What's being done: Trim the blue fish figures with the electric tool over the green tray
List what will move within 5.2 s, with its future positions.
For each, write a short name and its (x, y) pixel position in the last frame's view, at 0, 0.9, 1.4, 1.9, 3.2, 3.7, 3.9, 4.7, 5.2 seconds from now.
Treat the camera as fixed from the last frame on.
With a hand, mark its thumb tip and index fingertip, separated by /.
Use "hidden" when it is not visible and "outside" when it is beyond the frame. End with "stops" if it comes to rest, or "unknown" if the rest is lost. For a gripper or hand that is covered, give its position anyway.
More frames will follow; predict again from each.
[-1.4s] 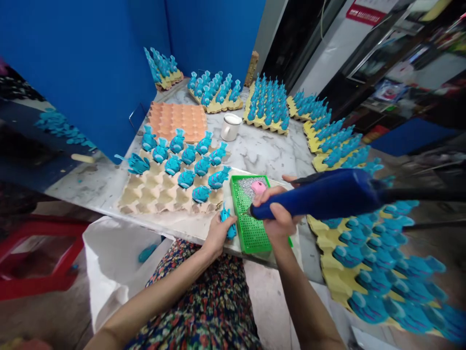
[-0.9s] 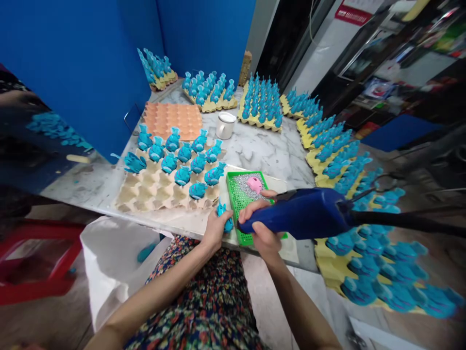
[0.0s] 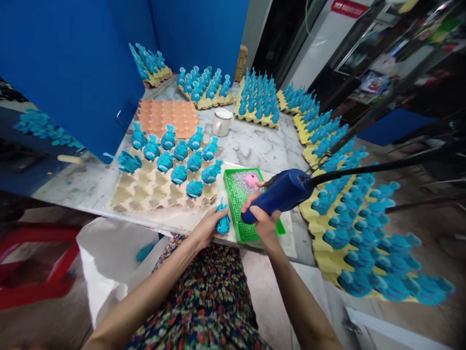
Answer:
dark blue corded electric tool: (279, 194) (316, 215) (300, 218) (281, 221) (276, 164) (273, 169) (275, 170) (279, 178) (271, 181)
blue plastic fish figure: (223, 221) (226, 219) (225, 217) (182, 261) hidden hidden hidden hidden hidden
blue plastic fish figure: (179, 174) (179, 174) (179, 174) (179, 174) (173, 170) (225, 216) stops
left hand: (231, 210)/(228, 215) (231, 206)/(231, 211) (232, 207)/(230, 208) (192, 259)/(191, 252) (178, 171)/(174, 172) (228, 211)/(228, 215) stops
right hand: (250, 206)/(253, 207) (254, 224)/(254, 210) unknown

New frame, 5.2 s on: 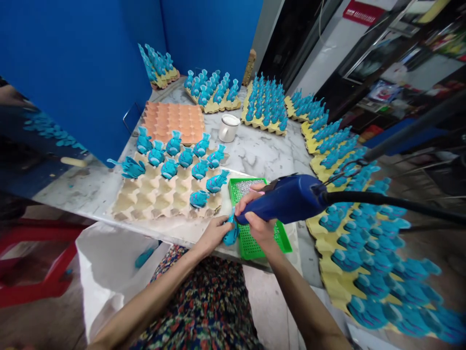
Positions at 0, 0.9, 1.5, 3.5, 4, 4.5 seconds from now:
dark blue corded electric tool: (284, 200) (297, 196) (344, 218) hidden (303, 210) (305, 214)
left hand: (234, 224)/(234, 228) (241, 223)/(235, 222) (242, 216)/(235, 217) (240, 217)/(235, 220) (236, 218)/(234, 221) (236, 220)/(236, 225)
right hand: (243, 212)/(241, 209) (268, 201)/(275, 190) (289, 220)/(296, 197) unknown

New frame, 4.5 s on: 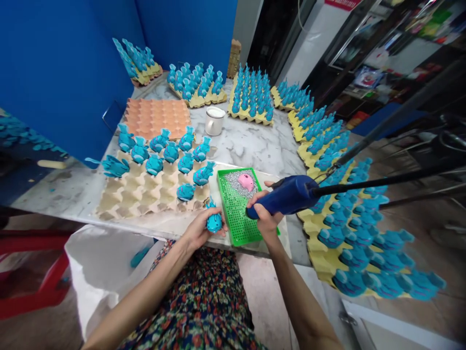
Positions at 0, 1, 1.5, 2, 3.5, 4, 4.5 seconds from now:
dark blue corded electric tool: (284, 196) (279, 200) (276, 203) (277, 186) hidden hidden (284, 200)
blue plastic fish figure: (214, 220) (220, 215) (219, 214) (219, 217) (220, 215) (186, 238) (141, 268)
left hand: (222, 209)/(222, 215) (228, 206)/(225, 209) (229, 207)/(226, 210) (227, 206)/(225, 212) (225, 203)/(226, 205) unknown

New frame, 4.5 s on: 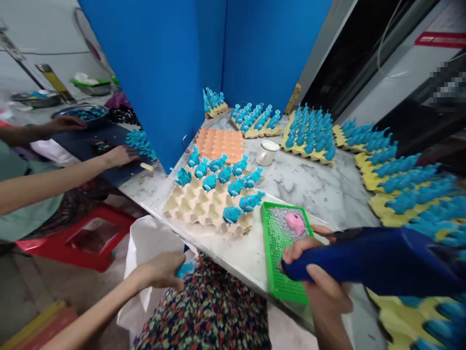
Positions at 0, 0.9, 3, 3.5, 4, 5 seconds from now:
dark blue corded electric tool: (368, 262) (330, 211) hidden (346, 221) (328, 221) (389, 286)
blue plastic fish figure: (210, 182) hidden (261, 261) (286, 312) (263, 265) (261, 250)
right hand: (309, 263)/(317, 232) (299, 213)/(315, 199) unknown

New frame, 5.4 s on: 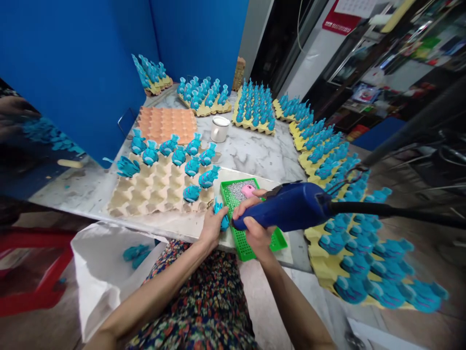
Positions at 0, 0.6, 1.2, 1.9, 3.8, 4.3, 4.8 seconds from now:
dark blue corded electric tool: (285, 208) (287, 180) (273, 183) (284, 190) (290, 208) (278, 206) hidden
blue plastic fish figure: (222, 217) (220, 222) (220, 218) (221, 219) (222, 218) (223, 217) (220, 237)
left hand: (229, 206)/(227, 209) (234, 212)/(229, 217) (227, 207)/(221, 218) (228, 207)/(224, 215) (228, 207)/(228, 210) (230, 206)/(228, 208) (229, 222)/(230, 231)
right hand: (241, 216)/(240, 216) (251, 206)/(246, 191) (248, 193)/(257, 179) (255, 196)/(258, 195) (243, 217)/(239, 219) (236, 218)/(235, 220) unknown

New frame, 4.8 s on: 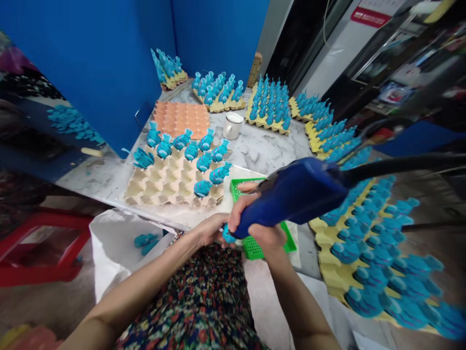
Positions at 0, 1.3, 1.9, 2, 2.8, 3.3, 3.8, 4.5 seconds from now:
dark blue corded electric tool: hidden (292, 179) (277, 170) (280, 170) (290, 176) (295, 177) (297, 175) (275, 183)
blue plastic fish figure: (229, 233) (138, 245) hidden hidden hidden hidden hidden hidden
blue plastic fish figure: (202, 188) (202, 188) (201, 183) (203, 181) (232, 214) (232, 215) stops
left hand: (239, 220)/(239, 229) (161, 237)/(153, 232) (209, 184)/(201, 187) (213, 184)/(207, 188) (238, 208)/(234, 215) stops

